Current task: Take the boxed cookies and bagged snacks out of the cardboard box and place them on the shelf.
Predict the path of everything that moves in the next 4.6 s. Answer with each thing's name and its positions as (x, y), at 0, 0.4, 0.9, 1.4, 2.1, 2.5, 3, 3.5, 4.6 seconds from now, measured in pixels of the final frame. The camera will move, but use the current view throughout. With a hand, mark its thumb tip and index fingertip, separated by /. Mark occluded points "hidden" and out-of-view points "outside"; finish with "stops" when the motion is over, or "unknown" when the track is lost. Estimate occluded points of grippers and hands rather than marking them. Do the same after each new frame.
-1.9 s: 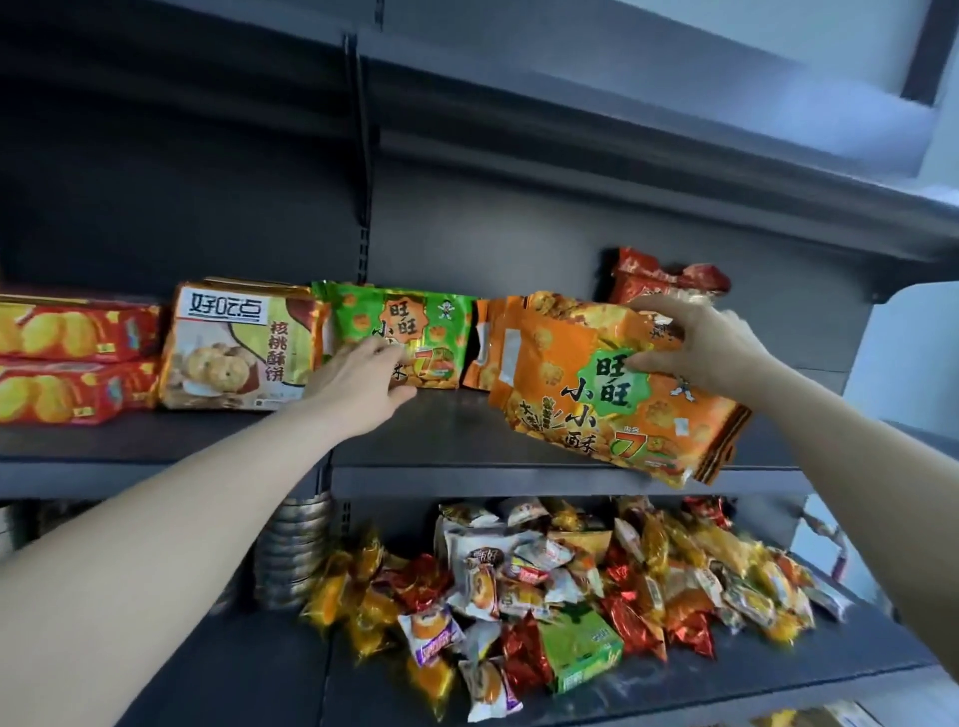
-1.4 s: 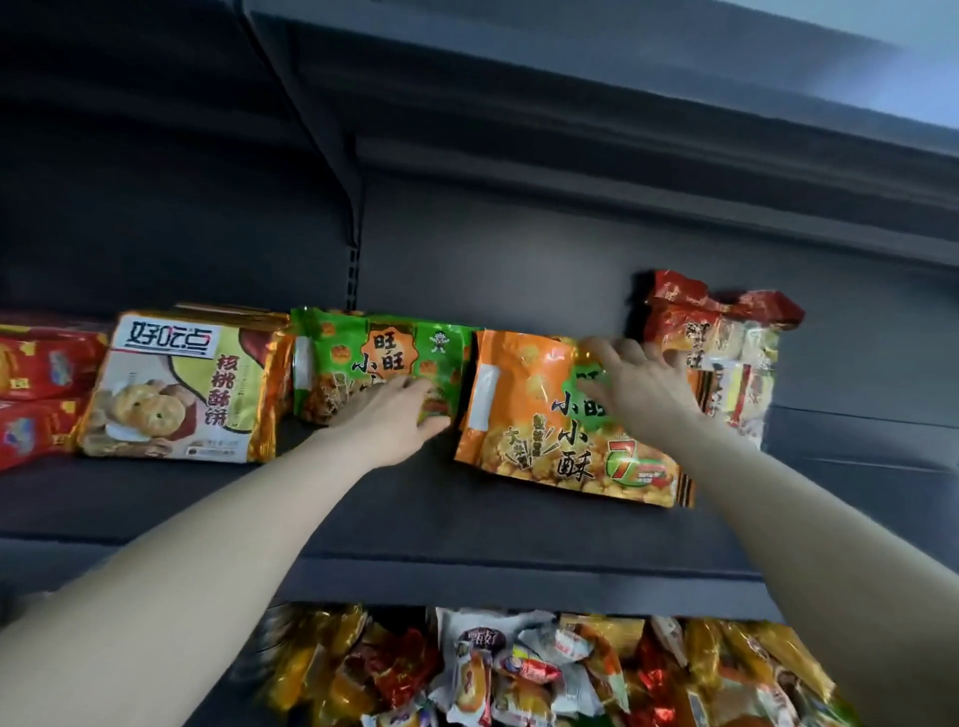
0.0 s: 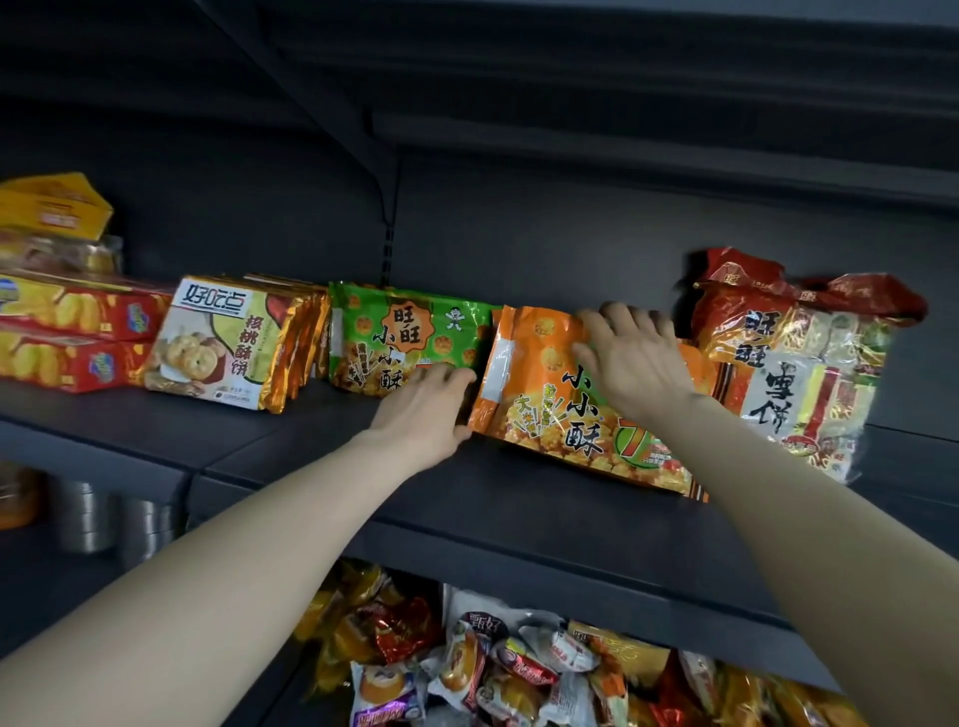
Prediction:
left hand: (470, 427)/(471, 371) (261, 413)/(260, 357) outside outside outside outside outside outside outside
right hand: (580, 345)/(592, 326) (365, 366)/(388, 340) outside outside outside outside outside outside outside

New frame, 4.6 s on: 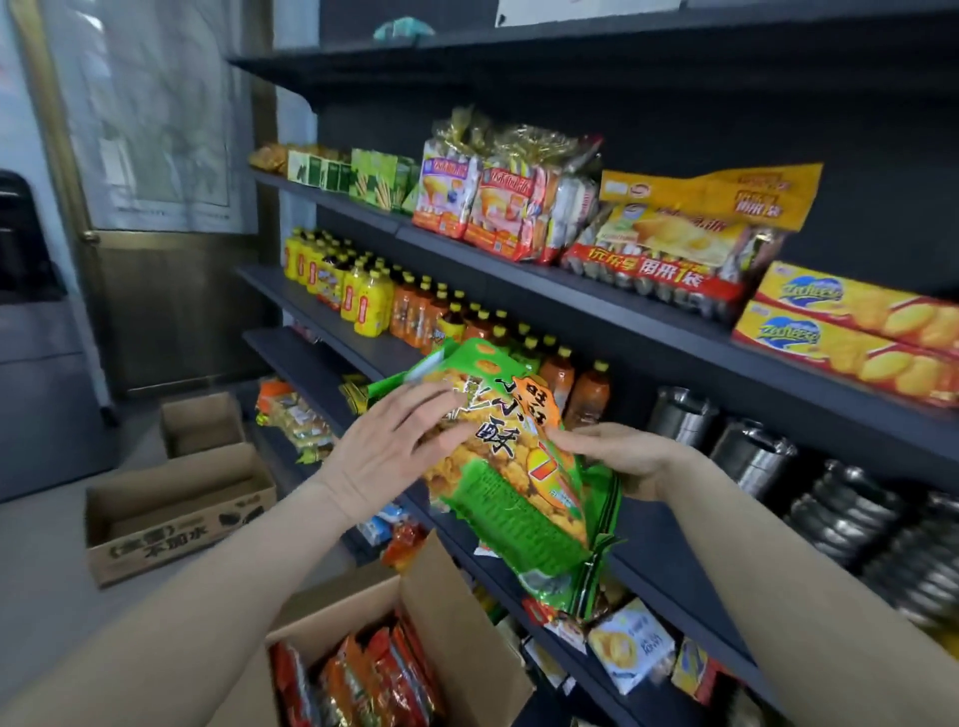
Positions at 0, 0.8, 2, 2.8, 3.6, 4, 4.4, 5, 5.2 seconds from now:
green snack bag: (505, 462) (669, 423) outside outside outside outside outside hidden hidden
left hand: (431, 418)/(468, 410) (573, 350)/(581, 363) outside outside outside outside (649, 448)/(645, 401) (354, 617)/(346, 580) (329, 693)/(316, 657)
right hand: (546, 439)/(538, 452) (758, 393)/(765, 401) outside outside outside outside (752, 443)/(765, 438) (445, 579)/(451, 566) (408, 632)/(411, 619)

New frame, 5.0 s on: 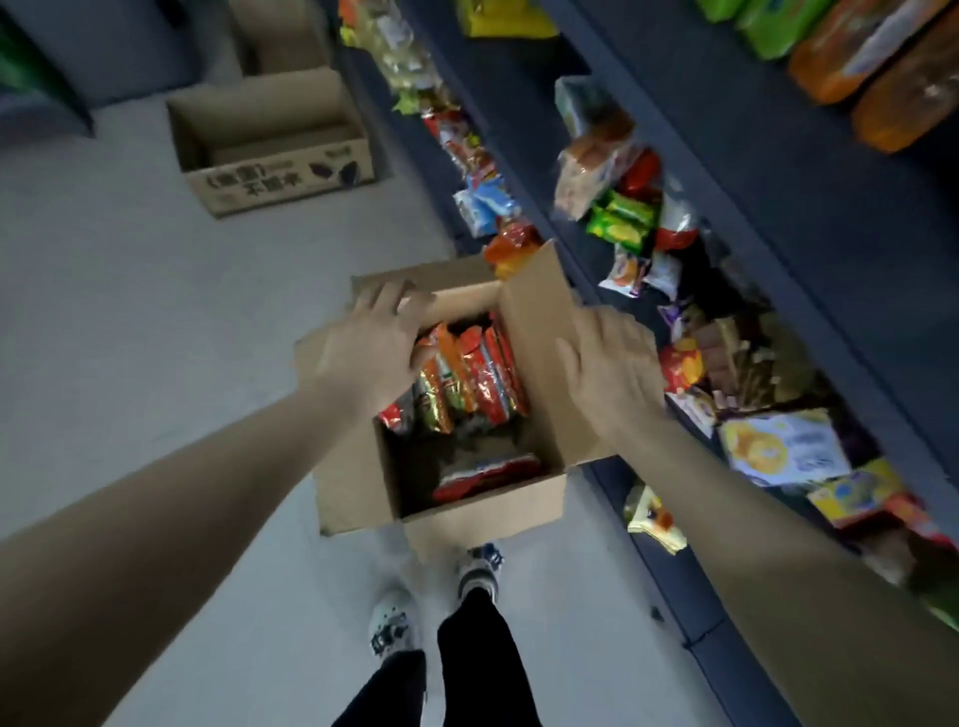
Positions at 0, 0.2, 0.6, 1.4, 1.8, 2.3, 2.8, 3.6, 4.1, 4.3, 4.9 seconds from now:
red snow rice cracker bag: (399, 411) (399, 411) (399, 411) (399, 411) (399, 381) (435, 384) (475, 389) (475, 400) (625, 526) outside hidden
left hand: (427, 352)/(419, 300) (402, 405)/(389, 363) (402, 432)/(391, 392) (407, 406)/(390, 371) (369, 376)/(371, 339) (371, 365)/(373, 338) (399, 386)/(399, 330) (413, 374)/(420, 381) (439, 526)/(502, 445) outside/(796, 691) unknown
right hand: (568, 338)/(580, 317) (501, 371)/(508, 354) (476, 408)/(483, 391) (481, 422)/(486, 406) (379, 391)/(408, 373) (455, 381)/(458, 367) (497, 382)/(498, 376) (523, 360)/(569, 365) (830, 671)/outside unknown

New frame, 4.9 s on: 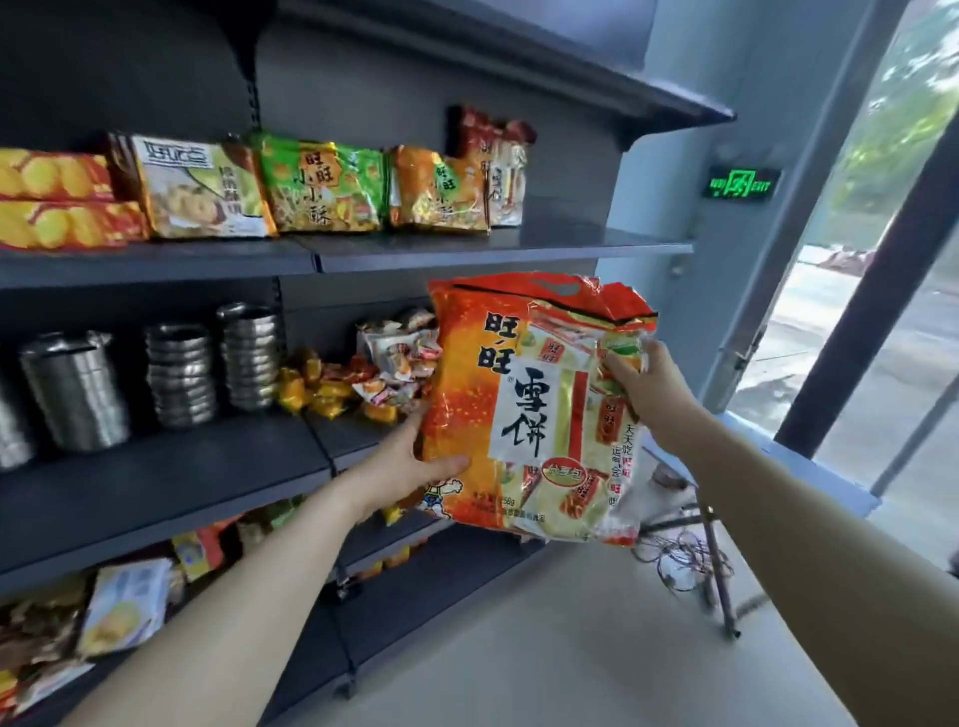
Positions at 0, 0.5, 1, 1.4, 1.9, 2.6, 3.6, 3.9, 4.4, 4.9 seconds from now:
red snow rice cracker bag: (536, 408) (593, 265) (602, 196) (601, 188) (568, 182) (563, 186) (579, 198) hidden hidden hidden
left hand: (478, 461)/(451, 403) (538, 280)/(529, 276) (534, 199)/(529, 180) (534, 206)/(530, 182) (507, 198)/(525, 164) (497, 206)/(514, 168) (448, 221)/(438, 190) (343, 337)/(317, 309) outside outside
right hand: (609, 349)/(628, 339) (645, 220)/(658, 218) (646, 170)/(658, 176) (632, 158)/(643, 156) (596, 157)/(600, 148) (561, 173)/(562, 158) (475, 199)/(461, 185) (378, 285)/(351, 265) (55, 617)/outside outside

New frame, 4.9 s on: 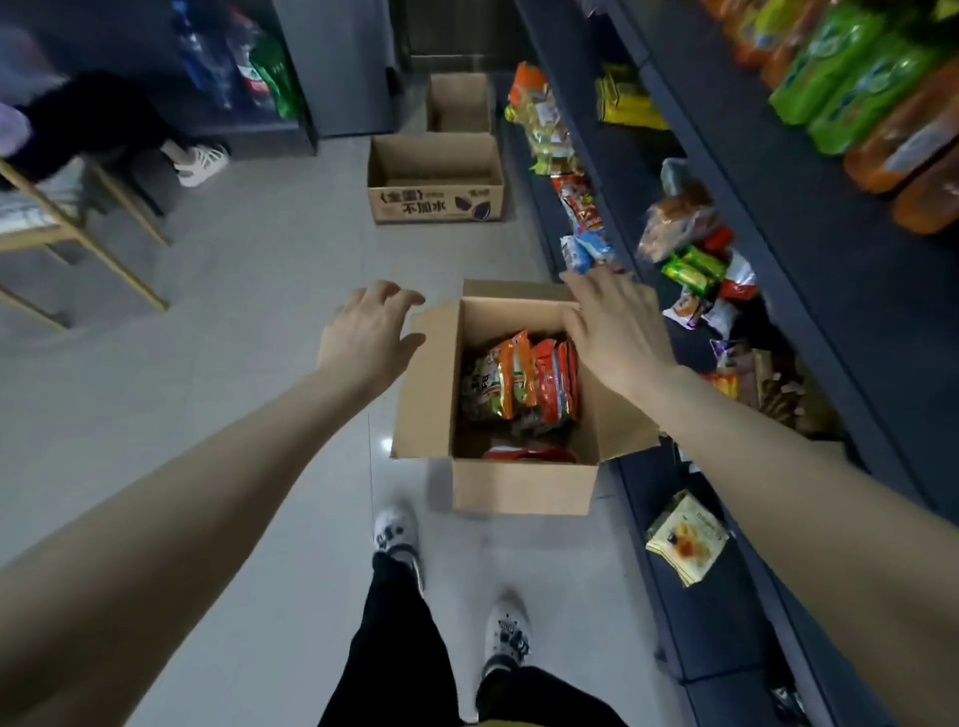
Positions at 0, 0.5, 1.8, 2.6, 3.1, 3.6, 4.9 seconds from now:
orange and white senbei cracker bag: (487, 382) (487, 382) (503, 382) (496, 395) (479, 360) (481, 365) (608, 413)
orange and white senbei cracker bag: (520, 372) (520, 372) (520, 372) (520, 372) (515, 373) (521, 387) (726, 636)
left hand: (422, 332)/(419, 292) (443, 312)/(450, 287) (469, 365)/(476, 330) (492, 370)/(483, 358) (480, 358)/(487, 326) (481, 360)/(491, 336) (597, 390)/(665, 364)
right hand: (567, 309)/(570, 276) (516, 313)/(528, 300) (536, 379)/(536, 355) (535, 379)/(529, 364) (518, 379)/(520, 354) (534, 382)/(531, 352) (670, 679)/(746, 661)

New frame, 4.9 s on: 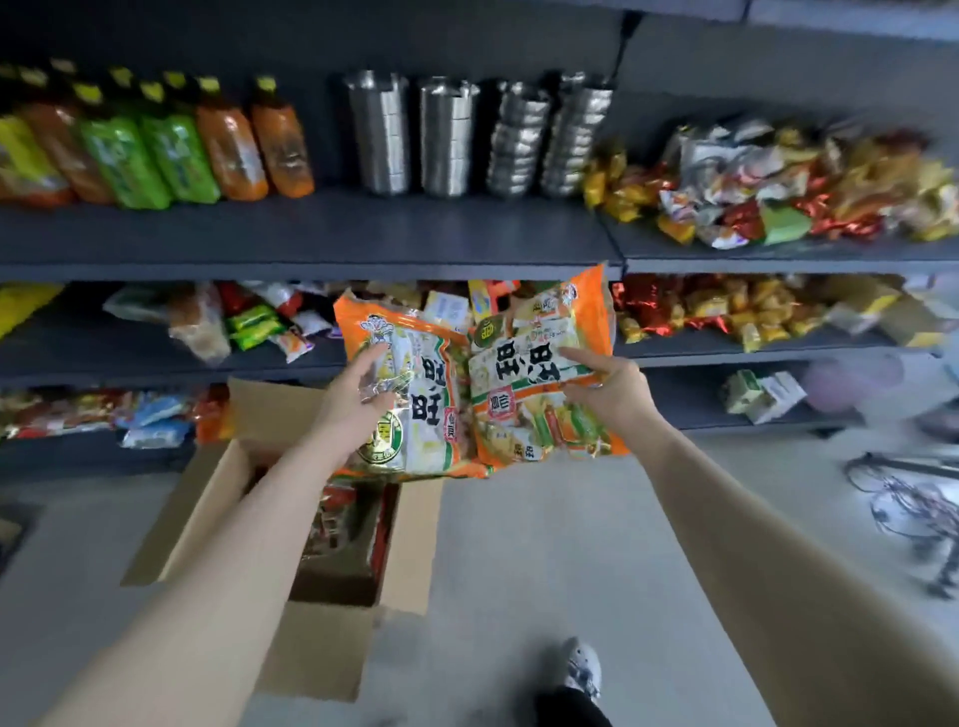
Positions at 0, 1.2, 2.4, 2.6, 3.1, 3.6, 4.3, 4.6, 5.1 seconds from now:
orange and white senbei cracker bag: (408, 393) outside outside outside outside outside outside outside outside
orange and white senbei cracker bag: (542, 372) outside outside outside outside outside outside stops
left hand: (392, 391)/(386, 341) outside outside outside outside outside outside outside outside
right hand: (569, 391)/(560, 352) outside outside outside outside outside outside outside outside

